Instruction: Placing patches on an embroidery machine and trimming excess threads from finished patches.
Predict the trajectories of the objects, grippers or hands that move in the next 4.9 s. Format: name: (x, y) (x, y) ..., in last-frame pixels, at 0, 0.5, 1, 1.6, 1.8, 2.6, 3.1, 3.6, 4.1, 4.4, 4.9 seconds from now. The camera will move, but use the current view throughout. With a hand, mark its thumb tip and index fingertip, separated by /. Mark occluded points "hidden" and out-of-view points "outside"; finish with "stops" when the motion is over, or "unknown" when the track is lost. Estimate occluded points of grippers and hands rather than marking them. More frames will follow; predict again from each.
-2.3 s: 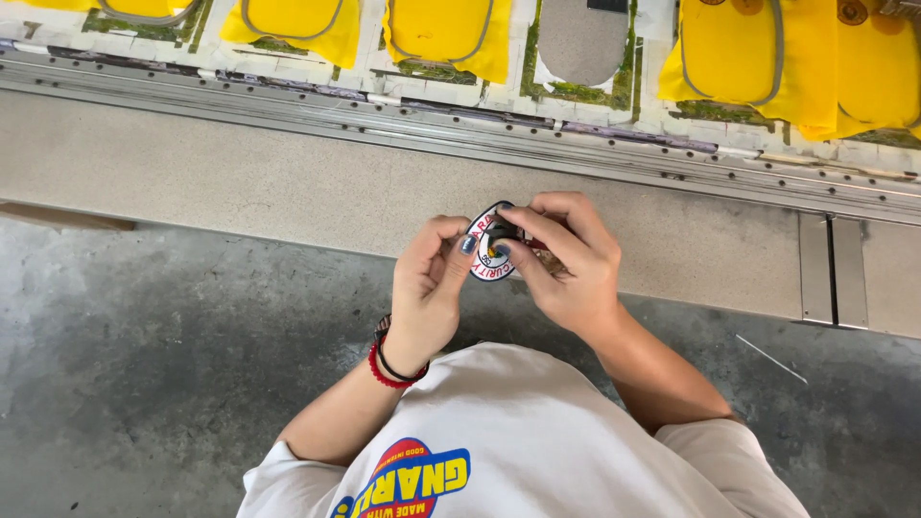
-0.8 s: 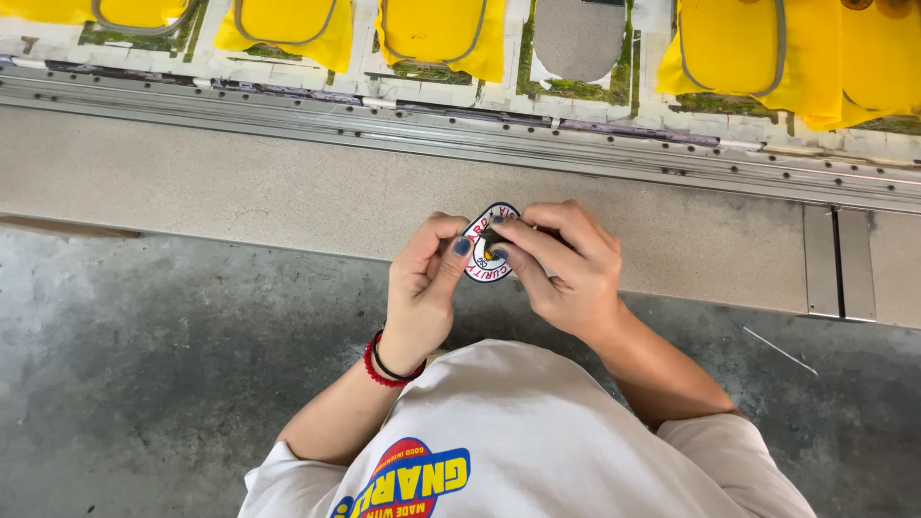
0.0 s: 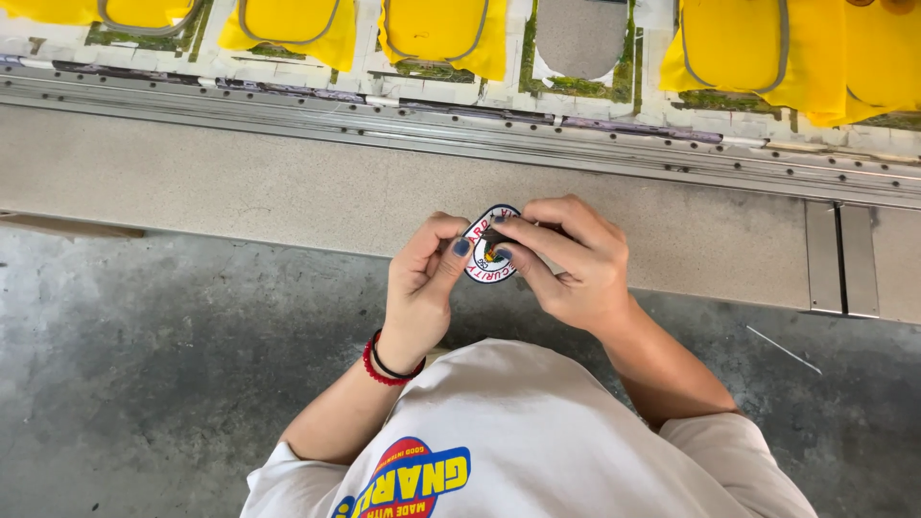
left hand: (466, 237)/(483, 244) (463, 237)/(480, 244) (462, 243)/(478, 251) (466, 241)/(481, 245) (465, 237)/(477, 224) (458, 237)/(473, 229) (456, 236)/(472, 231) (460, 240)/(478, 238) (461, 243)/(478, 247) stops

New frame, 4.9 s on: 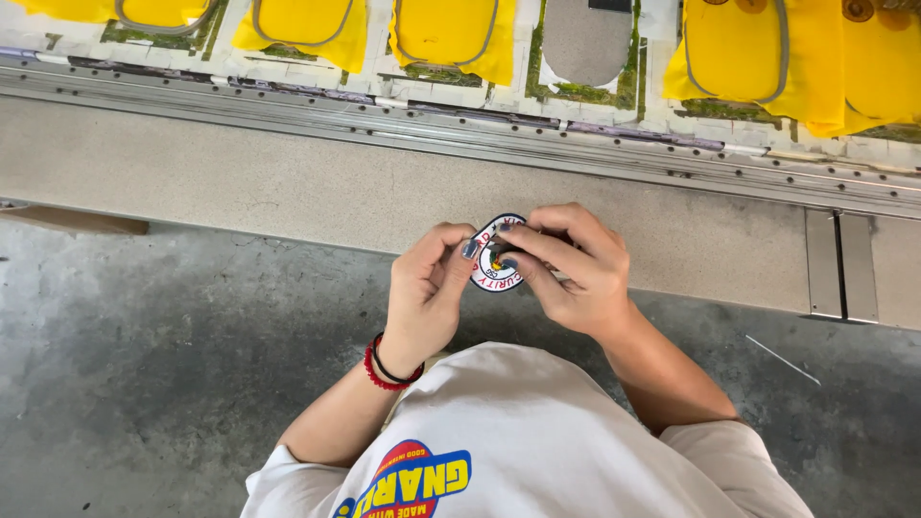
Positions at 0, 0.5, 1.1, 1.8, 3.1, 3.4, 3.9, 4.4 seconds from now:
round embroidered security guard patch: (499, 253) (500, 237) (501, 236) (490, 262) (493, 251) (490, 229) (486, 176) (499, 188)
red-handled thread snips: (527, 243) (529, 239) (526, 225) (524, 224) (521, 220) (534, 212) (507, 177) (515, 199)
left hand: (468, 244)/(485, 250) (462, 239)/(477, 236) (474, 228)/(474, 214) (468, 237)/(481, 231) (474, 216)/(489, 223) (469, 195)/(478, 197) (339, 106)/(342, 103) (369, 62)/(376, 62)
right hand: (508, 243)/(503, 230) (515, 236)/(511, 221) (511, 224)/(508, 194) (508, 229)/(496, 215) (513, 212)/(513, 207) (503, 218)/(513, 204) (494, 170)/(504, 179) (505, 201)/(512, 202)

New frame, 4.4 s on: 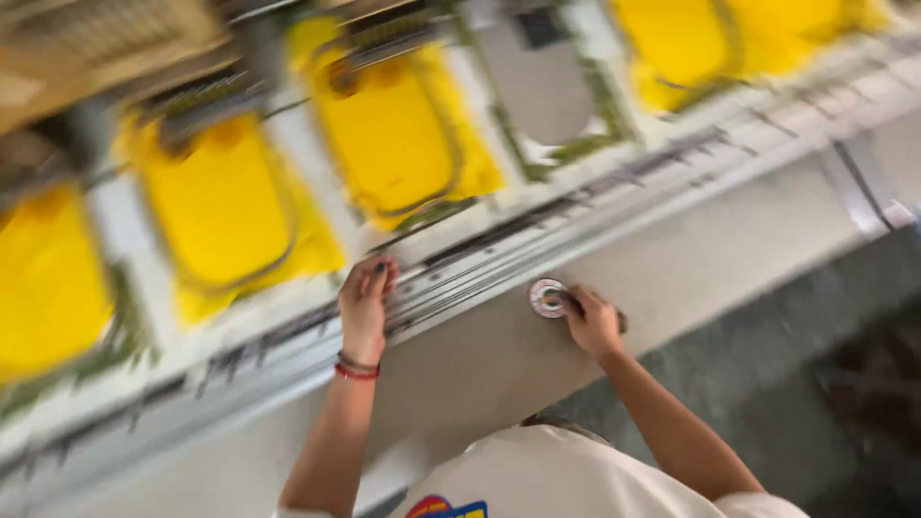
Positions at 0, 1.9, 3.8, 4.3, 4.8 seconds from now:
round embroidered security guard patch: (550, 298) outside outside hidden hidden
red-handled thread snips: (573, 302) hidden outside hidden hidden
left hand: (384, 274)/(391, 270) outside unknown
right hand: (566, 311)/(569, 305) outside outside unknown

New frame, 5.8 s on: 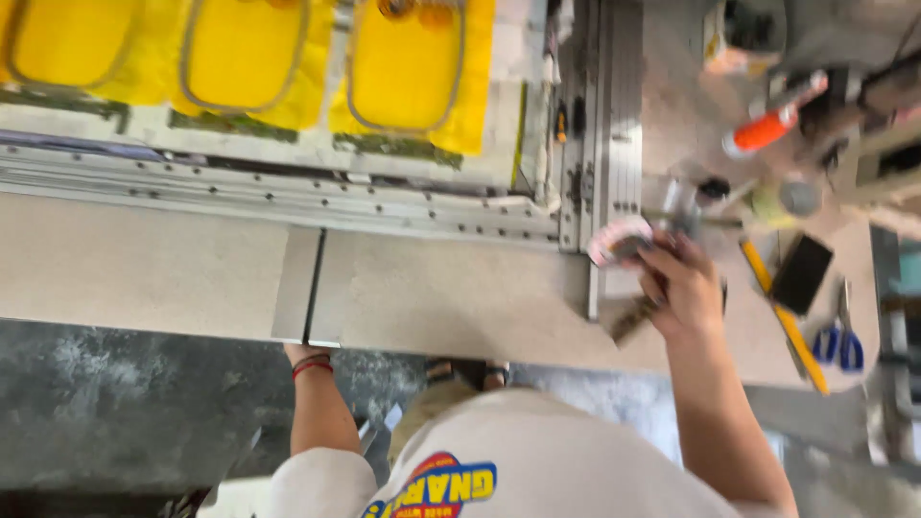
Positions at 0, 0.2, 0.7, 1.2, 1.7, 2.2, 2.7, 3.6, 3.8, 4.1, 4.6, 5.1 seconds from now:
round embroidered security guard patch: (622, 242) (555, 246) (493, 296) (498, 296) (507, 312) (508, 312) (503, 309) (501, 316) (495, 307) stops
red-handled thread snips: (672, 242) (618, 225) (521, 267) (523, 294) (532, 307) (531, 308) (528, 303) (528, 309) (525, 303) stops
left hand: (317, 340)/(333, 343) (338, 379)/(347, 388) (486, 282)/(492, 263) (479, 295)/(479, 277) (487, 315)/(489, 297) (486, 316)/(488, 298) (483, 314)/(486, 295) (475, 314)/(479, 296) (469, 308)/(474, 290) (470, 309)/(476, 293) (470, 312)/(480, 297) (469, 312)/(478, 301)
right hand: (643, 251)/(646, 248) (579, 241)/(585, 236) (507, 285)/(511, 268) (515, 292)/(510, 270) (525, 300)/(518, 280) (525, 305)/(518, 286) (520, 302)/(512, 280) (518, 308)/(511, 297) (522, 300)/(518, 280) (519, 302)/(513, 283) stops

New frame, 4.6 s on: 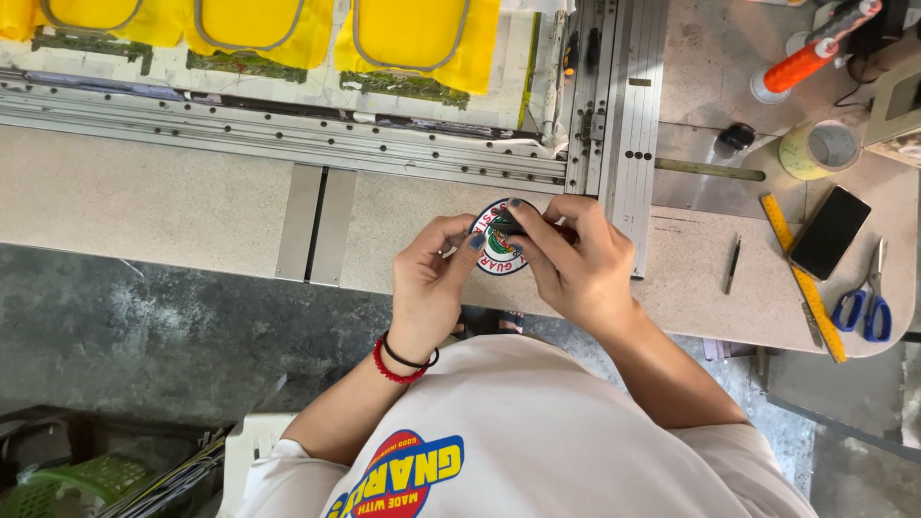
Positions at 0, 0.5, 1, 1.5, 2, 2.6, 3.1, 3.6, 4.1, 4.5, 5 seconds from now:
red-handled thread snips: (531, 227) (526, 229) (526, 227) (522, 229) (555, 216) (525, 226) (523, 226) (521, 232) (522, 236) (523, 229) (523, 227)
right hand: (525, 224)/(520, 204) (521, 227)/(515, 208) (519, 228)/(515, 208) (516, 227)/(508, 210) (524, 222)/(532, 198) (519, 226)/(510, 205) (514, 227)/(506, 208) (515, 230)/(508, 217) (517, 233)/(510, 220) (519, 228)/(513, 213) (516, 227)/(509, 211)

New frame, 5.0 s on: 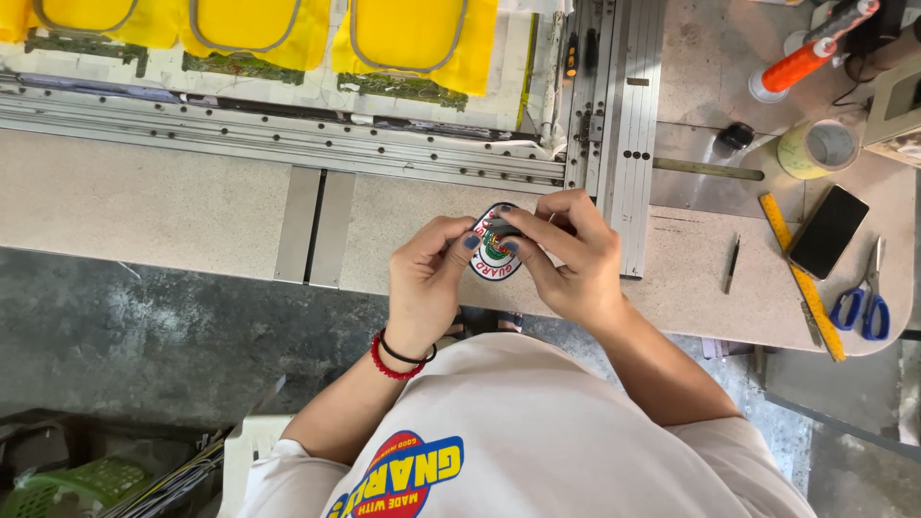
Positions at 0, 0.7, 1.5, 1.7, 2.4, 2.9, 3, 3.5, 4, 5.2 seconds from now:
right hand: (517, 227)/(509, 211) (521, 231)/(515, 219) (526, 218)/(523, 199) (521, 221)/(516, 202) (519, 223)/(523, 202) (531, 218)/(534, 199) (531, 217)/(531, 198) (516, 221)/(519, 201) (523, 219)/(530, 203) (514, 222)/(524, 209)

